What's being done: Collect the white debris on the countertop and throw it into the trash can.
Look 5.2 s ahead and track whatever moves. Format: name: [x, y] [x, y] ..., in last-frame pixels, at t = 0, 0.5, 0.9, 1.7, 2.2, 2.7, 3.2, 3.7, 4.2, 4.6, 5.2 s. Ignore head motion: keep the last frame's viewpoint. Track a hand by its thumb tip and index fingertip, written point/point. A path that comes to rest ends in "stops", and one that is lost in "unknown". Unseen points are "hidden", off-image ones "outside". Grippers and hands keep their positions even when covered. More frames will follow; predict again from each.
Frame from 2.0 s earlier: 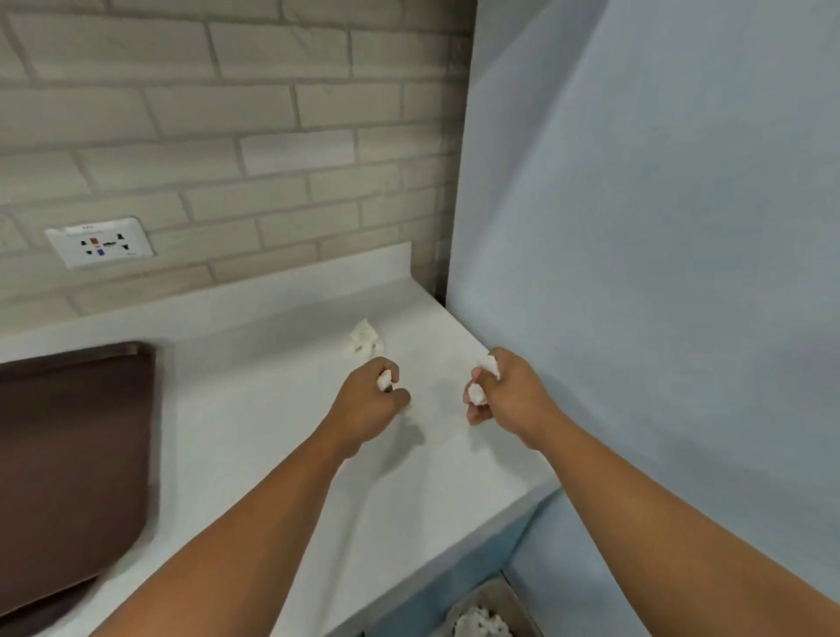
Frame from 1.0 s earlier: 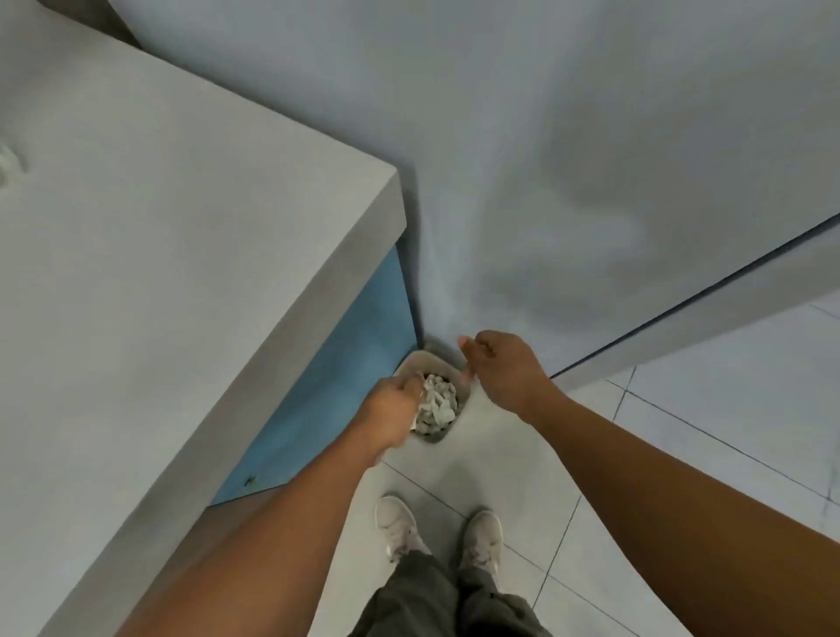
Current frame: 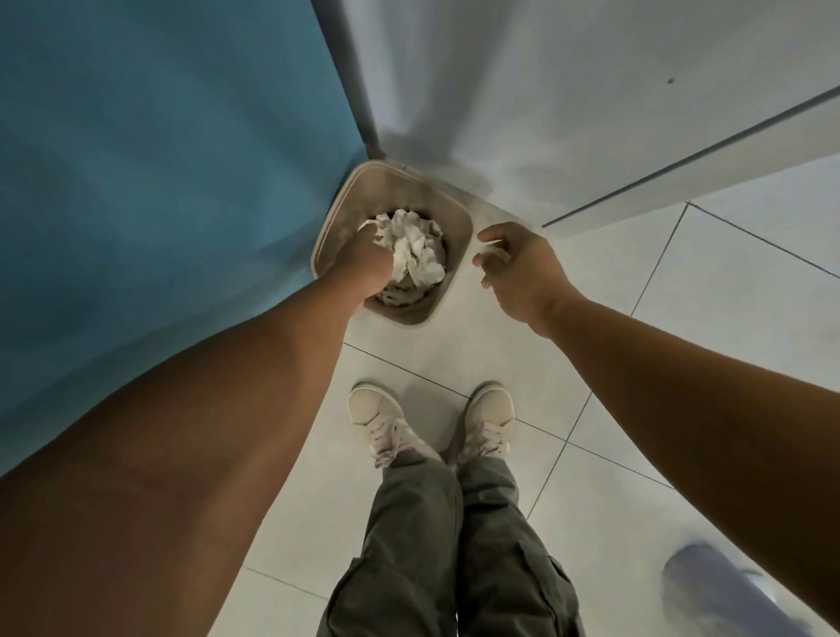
crumpled white tissue: [495, 252] [418, 237] hidden hidden hidden hidden hidden hidden hidden hidden hidden
left hand: [383, 259]/[384, 228] [357, 285]/[360, 262] [360, 267]/[362, 236] unknown
right hand: [493, 253]/[477, 240] [410, 241]/[416, 214] [436, 256]/[436, 217] unknown

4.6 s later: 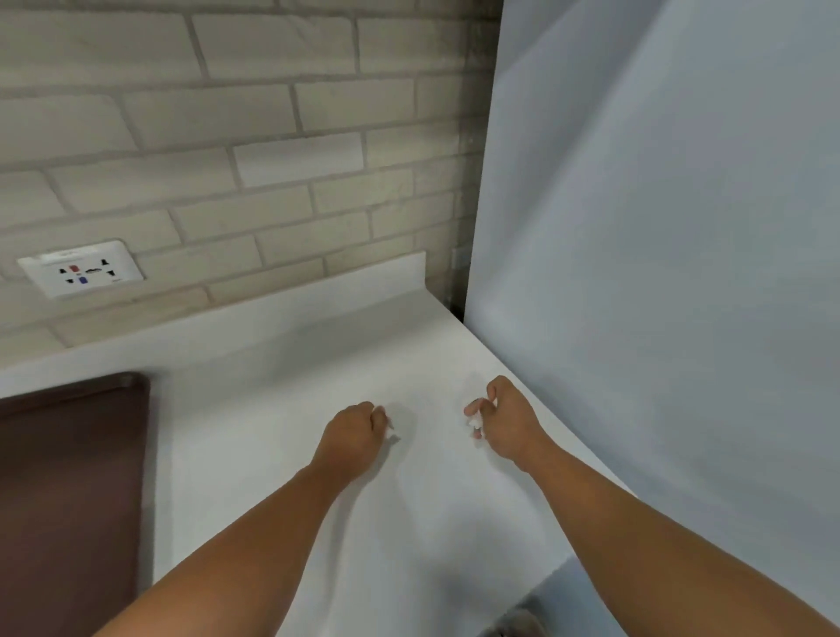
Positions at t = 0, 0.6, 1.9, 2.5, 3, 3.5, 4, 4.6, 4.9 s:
crumpled white tissue: [390, 431] hidden outside hidden hidden hidden hidden hidden hidden
small white tissue scrap: [475, 422] hidden outside outside hidden hidden hidden hidden hidden
left hand: [378, 405]/[373, 434] [602, 562]/[575, 617] outside outside outside outside outside outside outside
right hand: [492, 406]/[488, 404] [653, 569]/outside outside outside outside outside outside outside outside

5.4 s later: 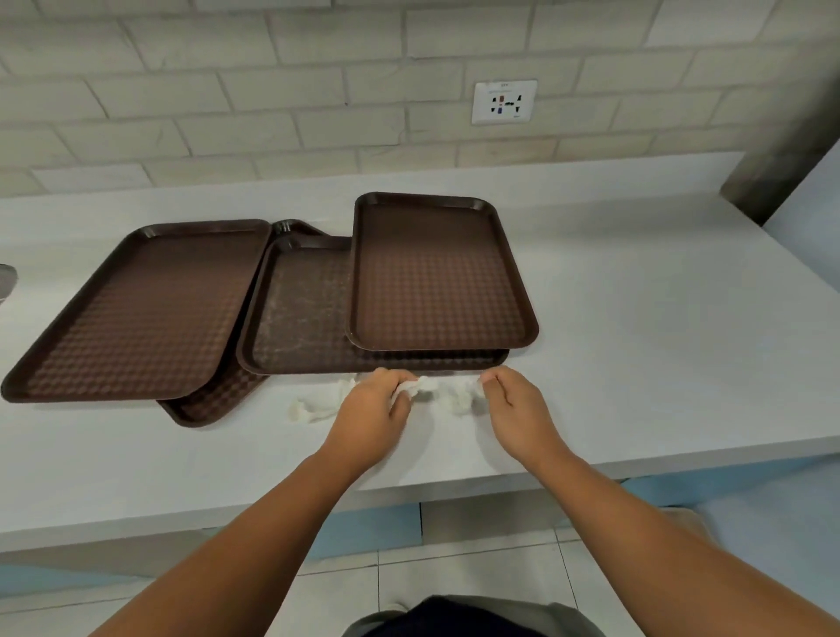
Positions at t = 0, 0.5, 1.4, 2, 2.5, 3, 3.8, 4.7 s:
twisted white tissue piece: [416, 387] [466, 381] [762, 447] [699, 516] [675, 542] hidden hidden hidden
twisted white tissue piece: [463, 393] [603, 403] outside [794, 580] [746, 603] [721, 585] hidden hidden
left hand: [405, 388]/[413, 379] [471, 378]/[464, 391] [822, 441]/[756, 472] [740, 549]/[738, 559] [686, 556]/[690, 556] [665, 534]/[671, 529] [783, 538]/[786, 528] [687, 456]/[678, 423]
right hand: [487, 376]/[481, 388] [589, 390]/[597, 406] outside [819, 598]/[808, 585] [749, 600]/[738, 588] [724, 586]/[715, 572] [822, 571]/[817, 553] [775, 463]/[758, 422]

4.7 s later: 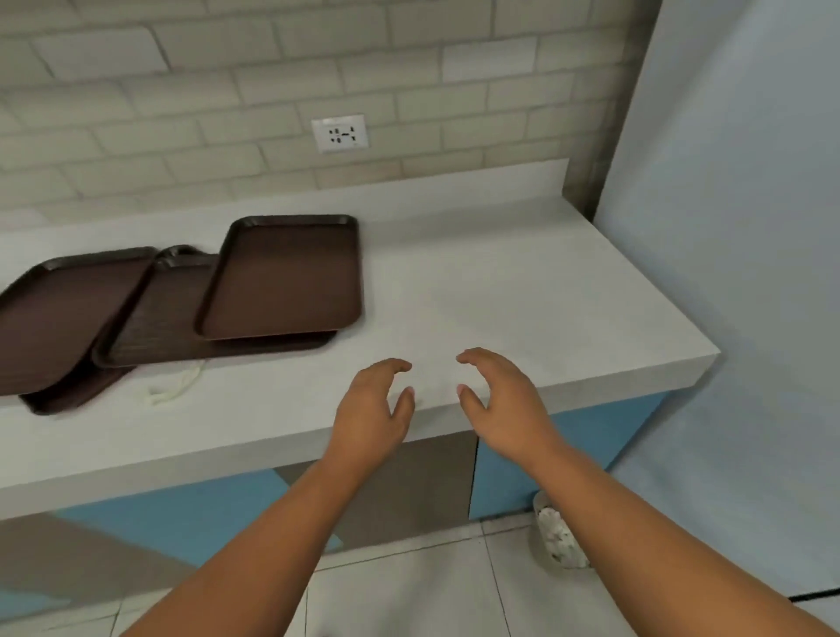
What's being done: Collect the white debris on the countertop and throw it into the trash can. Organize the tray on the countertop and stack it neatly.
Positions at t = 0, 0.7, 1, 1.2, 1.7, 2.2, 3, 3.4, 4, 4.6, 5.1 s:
thin white tissue strip: [177, 386] [179, 384] [198, 382] [208, 400] [354, 398] [478, 468] [580, 524] [585, 537] hidden hidden hidden
left hand: [409, 390]/[409, 366] [159, 401]/[160, 382] [161, 394]/[176, 391] [176, 383]/[197, 388] [369, 390]/[365, 412] [580, 444]/[552, 467] [575, 522]/[589, 528] [583, 534]/[595, 531] [655, 479]/[669, 478] [582, 343]/[591, 326] [342, 288]/[345, 272]
right hand: [460, 385]/[456, 356] [221, 416]/[224, 389] [224, 419]/[231, 391] [227, 403]/[241, 378] [379, 399]/[366, 407] [617, 482]/[600, 491] [622, 552]/[621, 546] [617, 567]/[615, 562] [679, 512]/[677, 503] [624, 355]/[620, 338] [414, 296]/[412, 283]

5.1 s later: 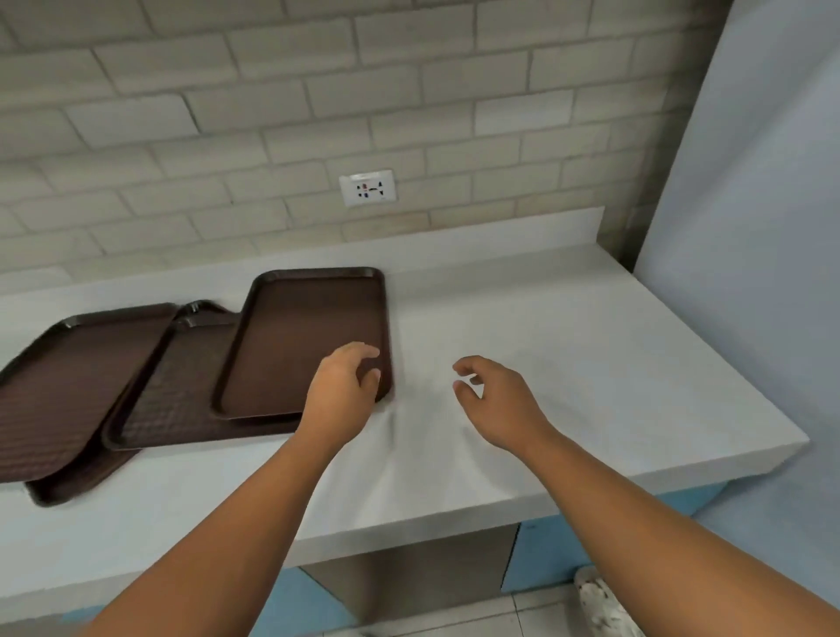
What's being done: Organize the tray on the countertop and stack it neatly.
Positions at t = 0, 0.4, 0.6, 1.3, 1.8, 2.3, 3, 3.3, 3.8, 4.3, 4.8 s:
brown plastic tray: [304, 339] [304, 339] [321, 348] [402, 362] [522, 324] [536, 366] [546, 366] stops
scuffed dark brown tray: [181, 387] [181, 387] [181, 387] [181, 387] [181, 387] [181, 387] [181, 387] [181, 387] [271, 381] [266, 382] [276, 349]
left hand: [374, 370]/[377, 350] [240, 363]/[238, 345] [233, 362]/[221, 339] [300, 308]/[312, 301] [431, 258]/[429, 236] [439, 355]/[439, 350] [426, 339]/[415, 326] [325, 330]/[314, 317] [161, 383]/[149, 372] [135, 386]/[136, 368] [141, 343]/[139, 331]
right hand: [456, 381]/[453, 364] [368, 372]/[374, 357] [370, 361]/[378, 343] [489, 287]/[496, 284] [653, 271]/[653, 310] [675, 347]/[666, 352] [581, 325]/[588, 303] [449, 320]/[447, 310] [351, 359]/[360, 336] [353, 362]/[359, 353] [380, 322]/[376, 323]

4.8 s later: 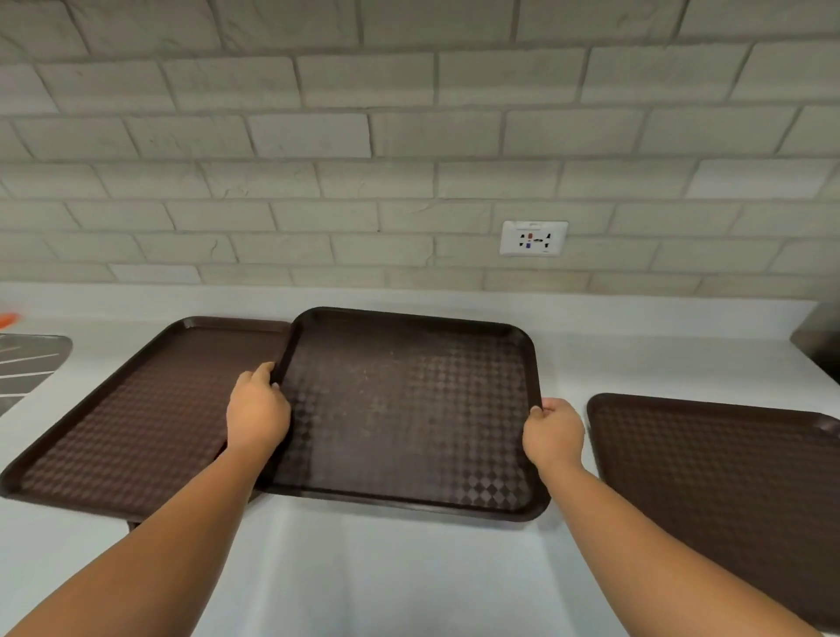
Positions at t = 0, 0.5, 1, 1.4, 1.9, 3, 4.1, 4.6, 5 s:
scuffed dark brown tray: [407, 411] [544, 413] [712, 491] [728, 506] [724, 504] [571, 413] stops
brown plastic tray: [147, 414] [147, 414] [147, 414] [147, 414] [147, 414] [147, 414] [183, 366] [362, 345] [595, 326]
left hand: [273, 381]/[271, 364] [428, 388]/[431, 379] [602, 442]/[599, 441] [619, 460]/[609, 470] [617, 453]/[590, 441] [133, 432]/[119, 415] [52, 414]/[60, 417] [239, 315]/[244, 316] [435, 326]/[432, 340]
right hand: [540, 409]/[534, 408] [759, 424]/[743, 411] outside outside outside [270, 408]/[276, 397] [270, 379]/[282, 359] [491, 257]/[498, 274] [812, 311]/[790, 345]

